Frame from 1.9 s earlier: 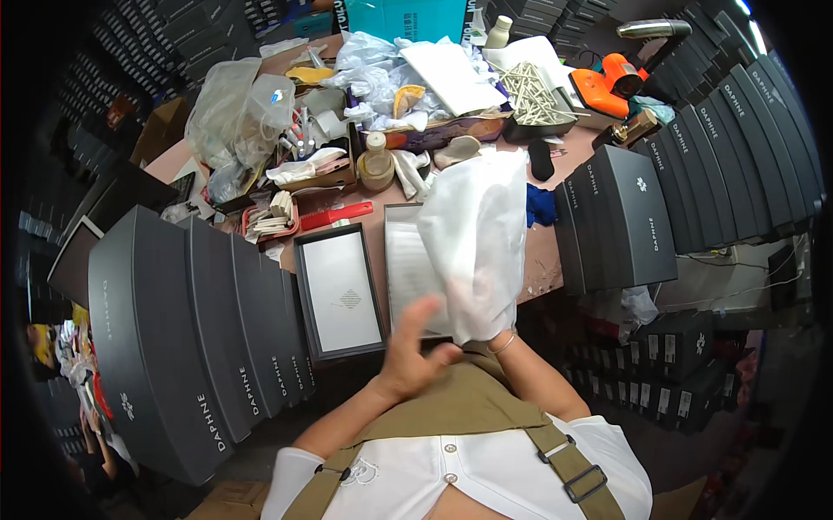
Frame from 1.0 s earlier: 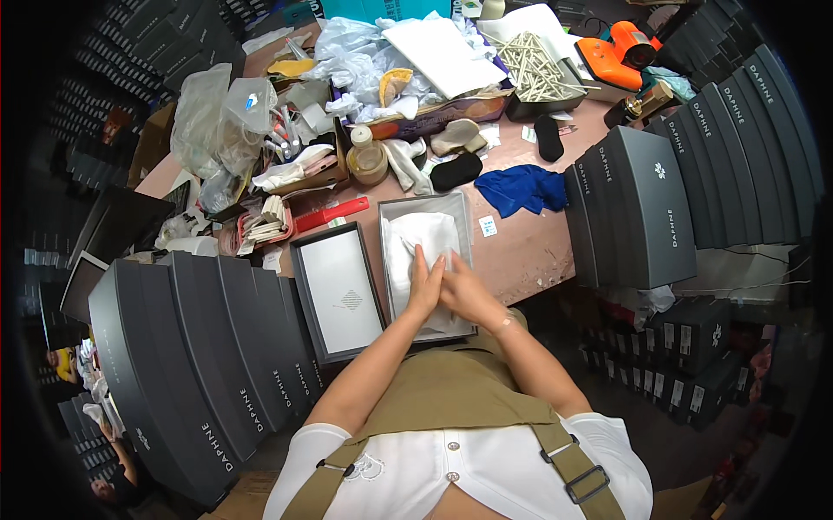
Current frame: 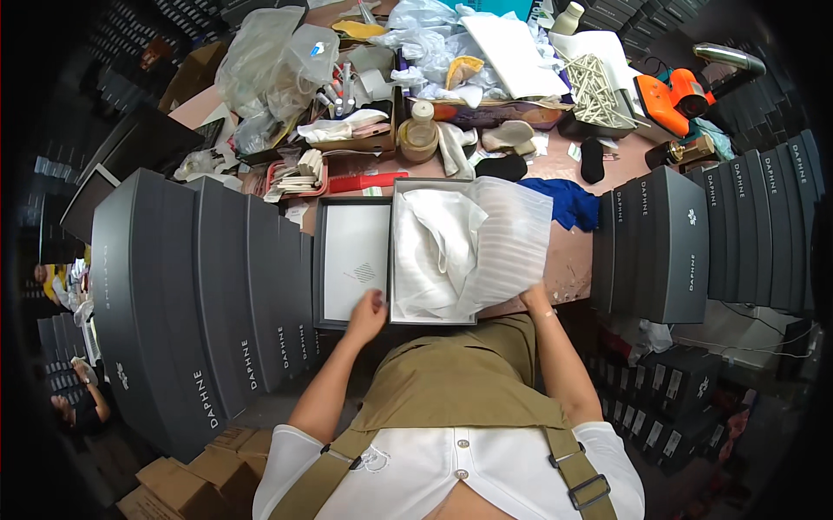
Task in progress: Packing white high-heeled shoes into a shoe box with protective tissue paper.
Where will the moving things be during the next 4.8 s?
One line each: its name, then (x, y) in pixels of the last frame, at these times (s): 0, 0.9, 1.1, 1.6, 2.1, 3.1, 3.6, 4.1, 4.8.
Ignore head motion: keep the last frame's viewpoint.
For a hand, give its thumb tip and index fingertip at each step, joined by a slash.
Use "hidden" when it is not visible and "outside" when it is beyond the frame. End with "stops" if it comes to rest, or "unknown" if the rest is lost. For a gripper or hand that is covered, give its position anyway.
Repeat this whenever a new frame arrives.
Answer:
dark gray DAPHNE box lid: (354, 260) (462, 256) (439, 244) (702, 254) (720, 251) stops
dark gray shoe box base: (435, 251) (460, 262) (441, 251) (657, 246) (695, 251) stops
ribbed white foam sheet: (509, 244) (405, 220) hidden hidden hidden hidden hidden hidden hidden
dark gray DAPHNE box lid: (130, 312) (130, 312) (130, 312) (130, 312) (130, 312) (442, 268) (321, 277) (310, 274) (310, 274)
dark gray shoe box base: (186, 309) (186, 309) (186, 309) (186, 309) (186, 309) (447, 271) (459, 265) stops
ribbed white foam sheet: hidden hidden hidden hidden hidden hidden (456, 263) (388, 267) (372, 274)
left hand: (383, 299)/(377, 287) (423, 284)/(409, 263) (403, 265)/(403, 260) (531, 368)/(558, 290) (100, 433)/(85, 413) (392, 277)/(371, 256) (333, 282)/(312, 252) (465, 317)/(467, 291) (421, 280)/(416, 264)
right hand: (509, 264)/(519, 239) (496, 242)/(496, 239) (465, 230)/(473, 227) (734, 266)/(735, 250) (332, 319)/(300, 245) (488, 283)/(490, 282) (471, 308)/(469, 287) (385, 364)/(371, 354) (455, 297)/(463, 278)

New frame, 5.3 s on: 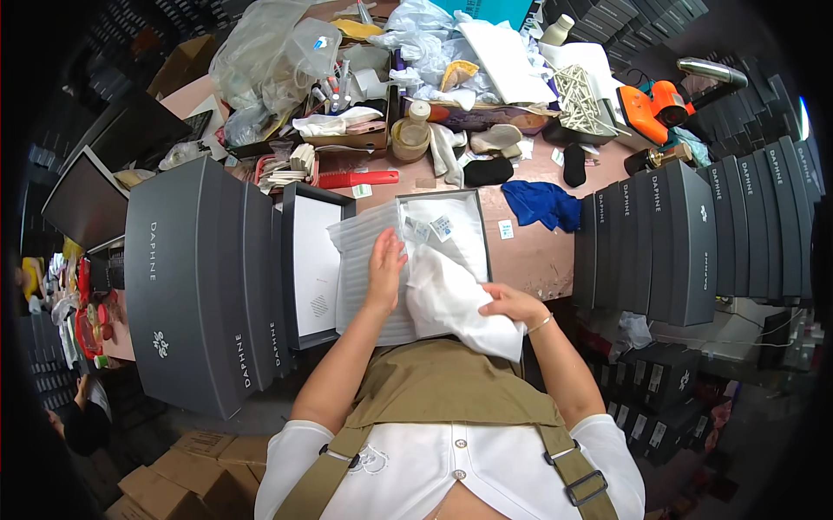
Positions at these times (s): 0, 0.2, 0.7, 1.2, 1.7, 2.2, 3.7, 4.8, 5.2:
ribbed white foam sheet: (368, 273) (393, 239) stops
white high-heeled shoe: (458, 302) (473, 299) (441, 250) (405, 254) (449, 275) (479, 238) (427, 284) (412, 299) (415, 310)
white dust bag: (458, 302) (473, 299) (441, 250) (401, 256) (427, 270) (355, 207) (346, 255) stops
crumpled tissue paper wad: hidden hidden hidden hidden hidden (452, 221) hidden (411, 287) (414, 260)
left hand: (393, 238)/(392, 227) (431, 224)/(431, 209) (397, 244)/(409, 239) (336, 247)/(365, 236) (315, 219)/(345, 209) (332, 270)/(340, 258) (392, 268)/(436, 269) (379, 285)/(416, 281) (382, 289)/(419, 288)
right hand: (482, 313)/(462, 298) (505, 316)/(479, 295) (485, 284)/(475, 266) (445, 312)/(436, 284) (500, 275)/(486, 256) (511, 276)/(517, 254) (420, 268)/(417, 262) (430, 295)/(434, 288) (410, 285)/(417, 280)

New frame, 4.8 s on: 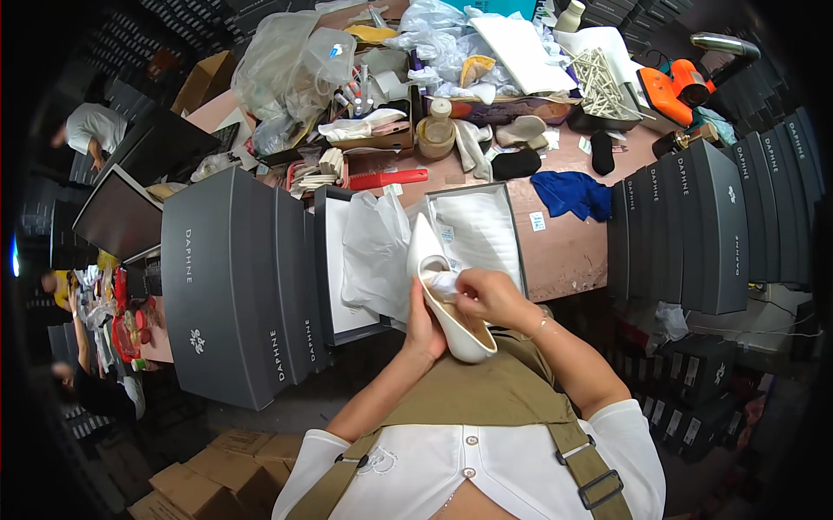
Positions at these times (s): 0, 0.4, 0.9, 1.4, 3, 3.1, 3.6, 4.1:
white high-heeled shoe: (445, 294) (448, 305) (444, 307) (450, 306) (447, 318) (448, 319) (450, 322) (462, 323)
crumpled tissue paper wad: (444, 282) (446, 256) (449, 224) stops
white toe shaper insert: (433, 264) (432, 275) (429, 276) (467, 232) stops
left hand: (412, 281)/(449, 276) (415, 285)/(452, 283) (410, 288)/(446, 286) (410, 284)/(443, 278) (416, 247)/(435, 252) (414, 250)/(432, 257) (412, 244)/(436, 244) (415, 244)/(437, 251)
right hand: (462, 289)/(466, 282) (442, 280)/(449, 275) (437, 291)/(439, 288) (425, 304)/(425, 289) (427, 284)/(434, 283) (428, 287)/(436, 286) (420, 296)/(426, 290) (427, 308)/(430, 304)

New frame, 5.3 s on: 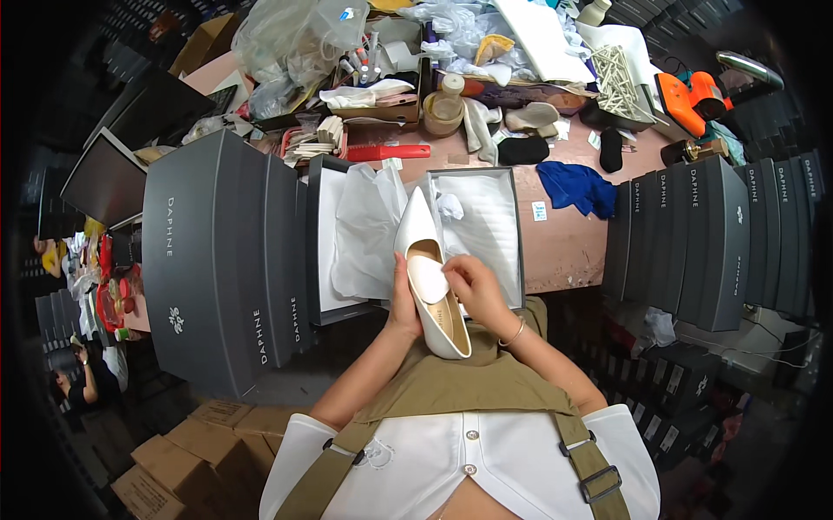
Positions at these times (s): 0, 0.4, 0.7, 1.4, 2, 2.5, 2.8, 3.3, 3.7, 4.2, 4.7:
white high-heeled shoe: (429, 277) (429, 283) (421, 285) (462, 310) (526, 332) (436, 316) (416, 285) (442, 278) (435, 270) (429, 265) (439, 277)
crumpled tissue paper wad: (449, 207) (449, 207) (449, 207) (450, 287) (455, 240) (449, 204) (452, 231) (431, 260) (432, 252) (427, 254) (439, 256)
white toe shaper insert: (428, 278) (421, 268) (413, 263) hidden hidden (425, 290) (407, 260) (435, 244) (432, 235) (428, 242) (433, 244)
left hand: (391, 252)/(432, 252) (399, 260)/(432, 260) (390, 266)/(428, 267) (440, 274)/(466, 273) (506, 314)/(509, 294) (400, 300)/(443, 288) (381, 265)/(429, 262) (419, 254)/(453, 258) (402, 247)/(451, 248) (381, 254)/(444, 239) (402, 253)/(455, 249)
right hand: (450, 278)/(450, 264) (428, 293)/(433, 293) (459, 245)/(458, 230) (469, 289)/(467, 270) (501, 291)/(478, 262) (456, 214)/(451, 188) (460, 243)/(460, 224) (447, 275)/(443, 264) (451, 263)/(455, 247) (448, 271)/(453, 264) (452, 266)/(451, 220)

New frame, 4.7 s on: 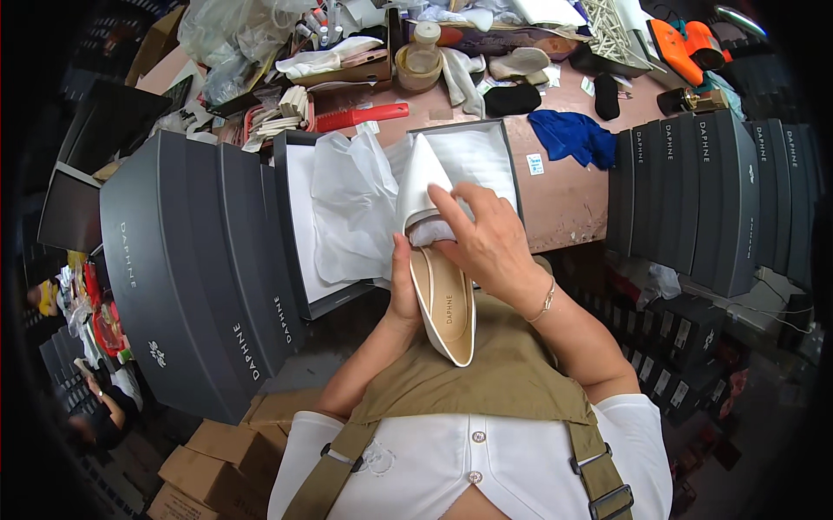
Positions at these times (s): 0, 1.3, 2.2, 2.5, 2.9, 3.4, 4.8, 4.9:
white high-heeled shoe: (433, 253) (443, 240) (405, 227) (378, 233) (376, 215) (445, 205) (553, 187) (553, 187)
left hand: (389, 232)/(449, 218) (422, 225)/(457, 217) (400, 245)/(428, 240) (379, 253)/(418, 243) (373, 224)/(410, 203) (343, 186)/(378, 171) (433, 200)/(433, 187) (457, 214)/(444, 199)
right hand: (447, 240)/(441, 188) (450, 197)/(462, 135) (443, 294)/(436, 287) (422, 336)/(414, 317) (450, 295)/(454, 262) (515, 244)/(493, 207) (492, 209)/(504, 175) (488, 199)/(488, 181)

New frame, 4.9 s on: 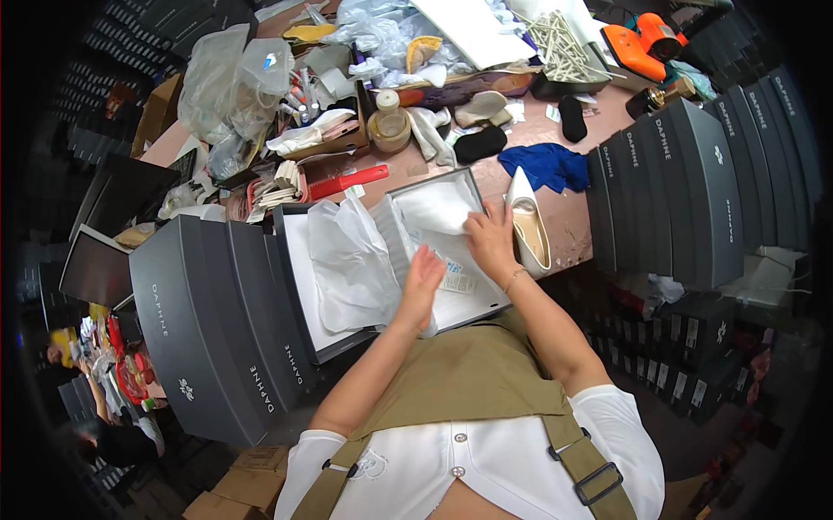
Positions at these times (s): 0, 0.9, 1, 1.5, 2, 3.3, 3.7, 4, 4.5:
ribbed white foam sheet: (448, 227) (527, 214) stops
white high-heeled shoe: hidden (456, 233) (453, 231) (438, 223) (418, 258) (447, 220) (401, 193) (399, 210) (431, 278)
white dust bag: hidden (456, 233) (453, 231) (437, 228) (416, 272) (449, 241) stops
crumpled tissue paper wad: hidden hidden hidden hidden hidden hidden hidden (385, 186) (410, 249)
left hand: (438, 260)/(429, 247) (535, 336)/(539, 320) (514, 333)/(518, 317) (427, 256)/(456, 247) (400, 289)/(405, 271) (450, 234)/(425, 211) (406, 212)/(373, 189) (351, 210)/(394, 193) (392, 265)/(419, 253)
right hand: (469, 241)/(466, 225) (456, 233)/(443, 205) (460, 228)/(447, 205) (473, 236)/(481, 201) (467, 294)/(461, 256) (463, 256)/(479, 255) (474, 248)/(491, 259) (553, 86)/(561, 72) (424, 263)/(421, 253)

